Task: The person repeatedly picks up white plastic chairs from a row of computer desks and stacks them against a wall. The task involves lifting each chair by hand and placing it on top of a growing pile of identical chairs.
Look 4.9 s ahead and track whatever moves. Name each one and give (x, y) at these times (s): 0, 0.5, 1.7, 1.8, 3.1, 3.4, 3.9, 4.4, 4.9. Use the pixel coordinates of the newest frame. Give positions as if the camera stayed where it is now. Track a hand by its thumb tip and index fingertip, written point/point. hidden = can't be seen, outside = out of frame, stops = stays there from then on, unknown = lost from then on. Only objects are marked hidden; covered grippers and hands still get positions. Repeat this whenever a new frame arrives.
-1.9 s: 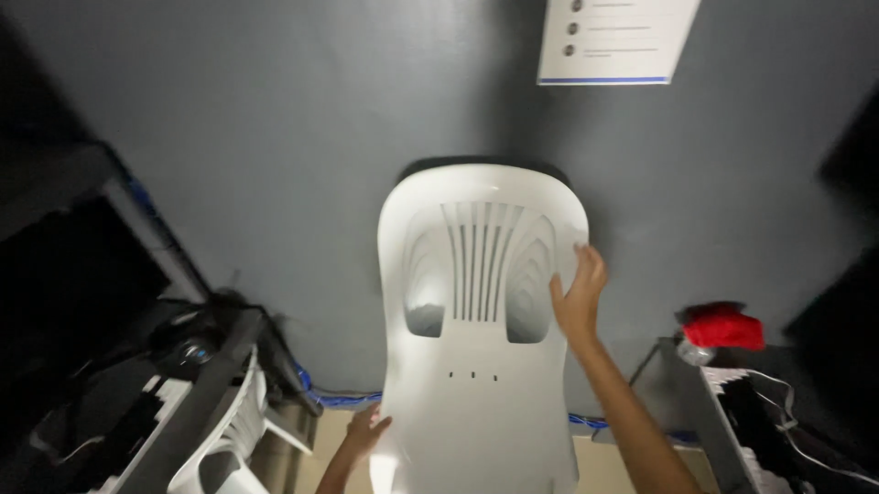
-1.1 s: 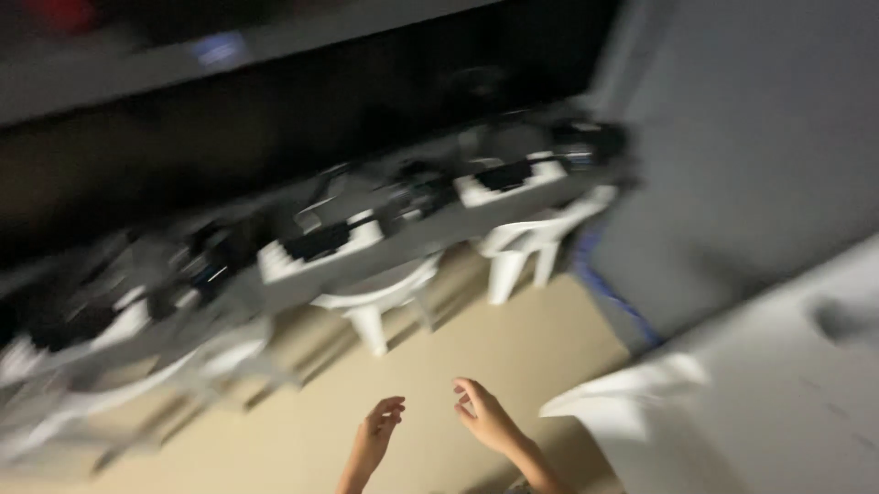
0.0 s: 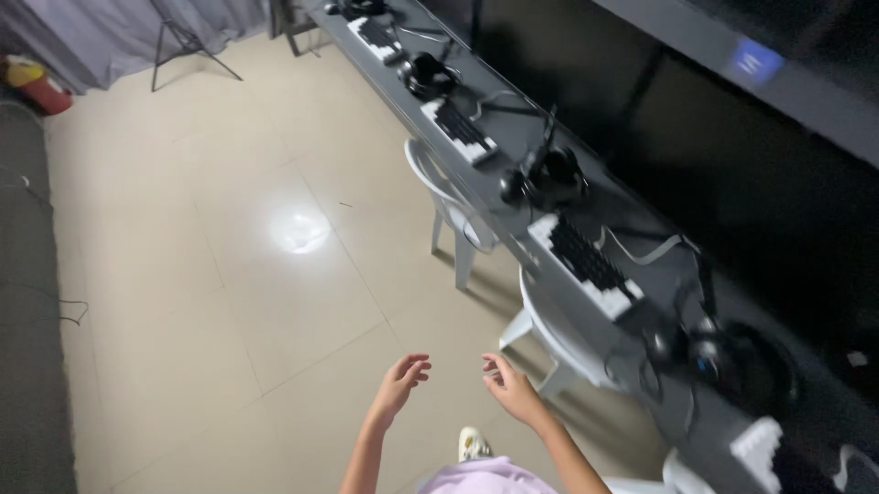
white plastic chair: (453, 213) (453, 213) (469, 264) (470, 265) (489, 260) (463, 278) (480, 285) (452, 293) (437, 339)
left hand: (420, 362)/(428, 357) (411, 319)/(420, 317) (438, 269)/(454, 259) (435, 270)/(456, 262) (493, 278)/(497, 286) (484, 289)/(481, 298) (481, 286)/(473, 292) (546, 244)/(545, 251) (536, 270)/(557, 298)
right hand: (487, 379)/(486, 356) (459, 294)/(456, 281) (453, 305)/(462, 286) (457, 301)/(462, 284) (417, 287)/(431, 298) (422, 281)/(436, 323) (425, 316)/(416, 356) (410, 366)/(397, 373) (410, 360)/(402, 379)

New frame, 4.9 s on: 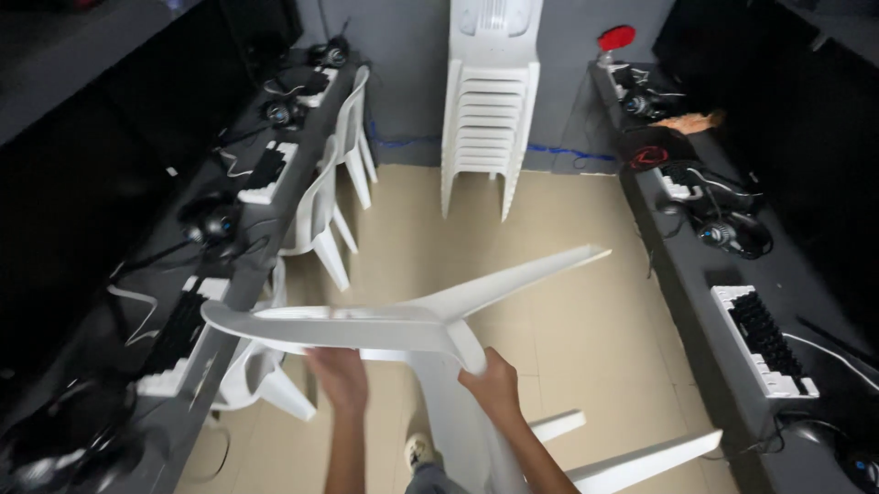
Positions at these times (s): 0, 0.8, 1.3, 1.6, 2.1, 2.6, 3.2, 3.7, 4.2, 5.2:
white plastic chair: (433, 357) (469, 252) (524, 173) (531, 99) outside outside outside (508, 39) (510, 64) (525, 18)
left hand: (311, 343)/(321, 317) (422, 327)/(437, 337) (434, 247)/(429, 264) (430, 188)/(429, 180) (420, 54)/(427, 63) (427, 26)/(431, 35) (437, 37)/(432, 48) (448, 116)/(440, 117) (456, 129)/(444, 135) (459, 135)/(452, 133)
right hand: (462, 369)/(478, 363) (551, 270)/(550, 269) (596, 208)/(589, 215) (600, 130)/(589, 140) outside/(582, 3) outside outside (564, 60)/(560, 73) (558, 101)/(562, 104) (491, 114)/(484, 98)

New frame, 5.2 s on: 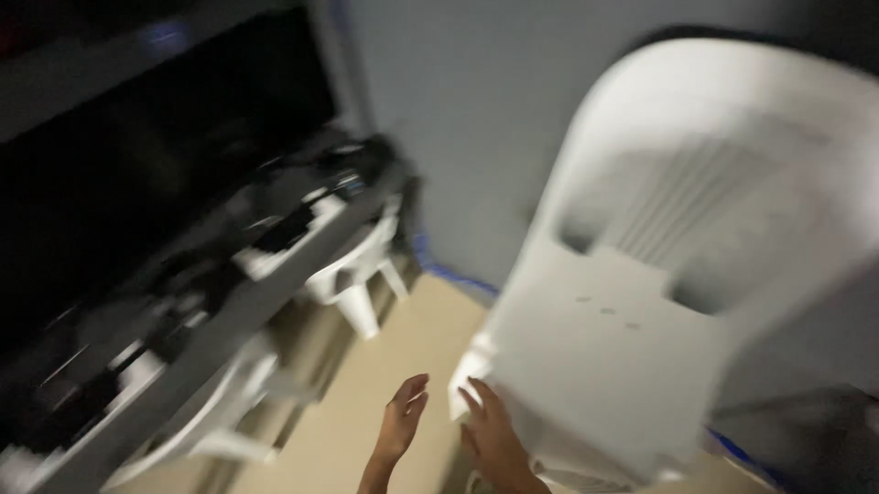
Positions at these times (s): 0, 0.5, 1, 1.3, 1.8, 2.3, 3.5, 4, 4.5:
left hand: (423, 393)/(422, 376) outside outside outside outside outside (110, 469)/outside (84, 440)/(132, 462) (95, 407)/(140, 384)
right hand: (465, 422)/(469, 385) outside outside outside outside outside/(165, 492) outside outside outside

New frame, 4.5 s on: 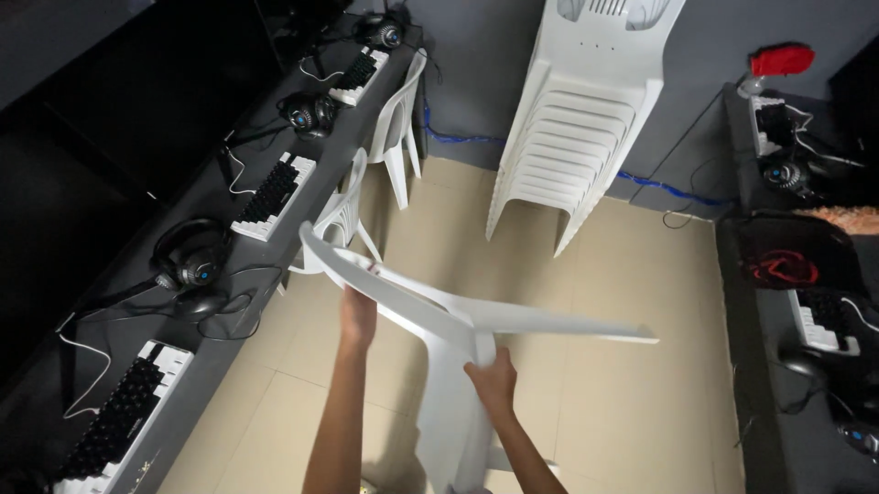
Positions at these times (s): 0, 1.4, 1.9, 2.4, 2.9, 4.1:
white plastic chair: (446, 343) (568, 282) (659, 122) outside outside (645, 19)
left hand: (348, 284)/(364, 267) (418, 322)/(423, 309) (452, 217)/(458, 179) outside outside (527, 100)/(514, 105)
right hand: (469, 362)/(489, 354) (647, 318)/(633, 308) (773, 168)/(749, 165) outside outside (692, 74)/(719, 70)

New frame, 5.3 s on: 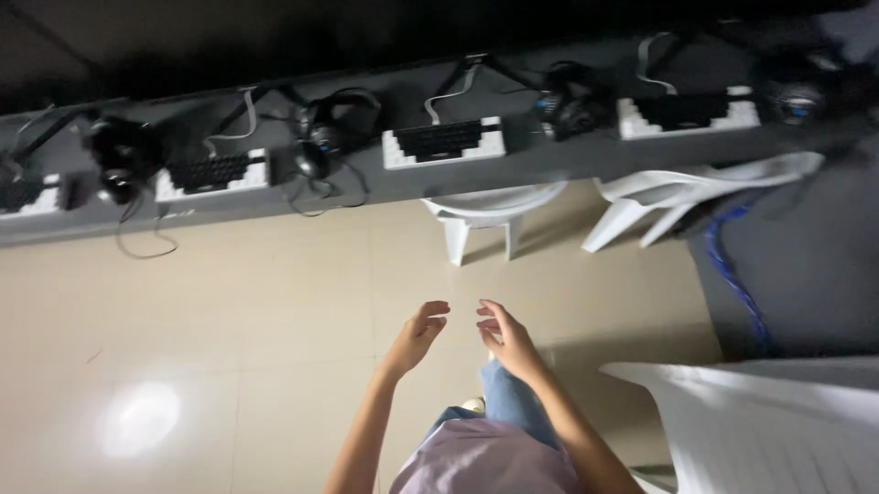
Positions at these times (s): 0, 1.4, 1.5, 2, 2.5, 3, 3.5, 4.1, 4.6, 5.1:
white plastic chair: (488, 213) (507, 291) (508, 285) (511, 272) (544, 330) (569, 339) (573, 352) (624, 369) (667, 383) outside
left hand: (442, 322)/(444, 307) (454, 310)/(470, 296) (445, 311)/(461, 302) (516, 278)/(510, 290) (596, 304)/(579, 326) (660, 249)/(649, 283) (629, 216)/(652, 231) (559, 346)/(552, 362) (568, 283)/(586, 288) (703, 194)/(696, 223)
right hand: (481, 333)/(481, 303) (507, 306)/(498, 308) (502, 309)/(493, 313) (482, 329)/(492, 330) (467, 357)/(502, 402) (529, 402)/(526, 414) (551, 379)/(565, 395) (581, 444)/(615, 455) outside outside

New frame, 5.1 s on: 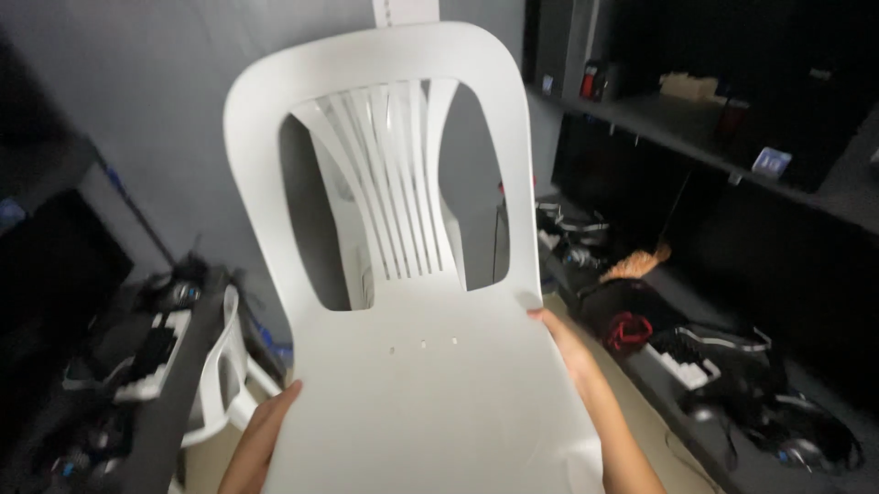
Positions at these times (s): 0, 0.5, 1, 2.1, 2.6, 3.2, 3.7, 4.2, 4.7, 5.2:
white plastic chair: (419, 309) (395, 142) (384, 53) (377, 189) (375, 218) stops
white plastic chair: (227, 377) (227, 377) (227, 377) (227, 377) (227, 377) (227, 377) (227, 377) (116, 440) (121, 453) (151, 488)
left hand: (294, 383)/(315, 389) (244, 224)/(278, 236) (243, 125)/(277, 137) (279, 265)/(284, 271) (303, 319)/(289, 314) (235, 413)/(235, 404) outside outside outside outside
right hand: (530, 314)/(511, 324) (519, 151)/(496, 166) (490, 80)/(465, 95) (445, 206)/(437, 215) (446, 266)/(455, 243) (285, 368)/(274, 342) outside/(218, 493) (200, 482)/(208, 489) outside outside

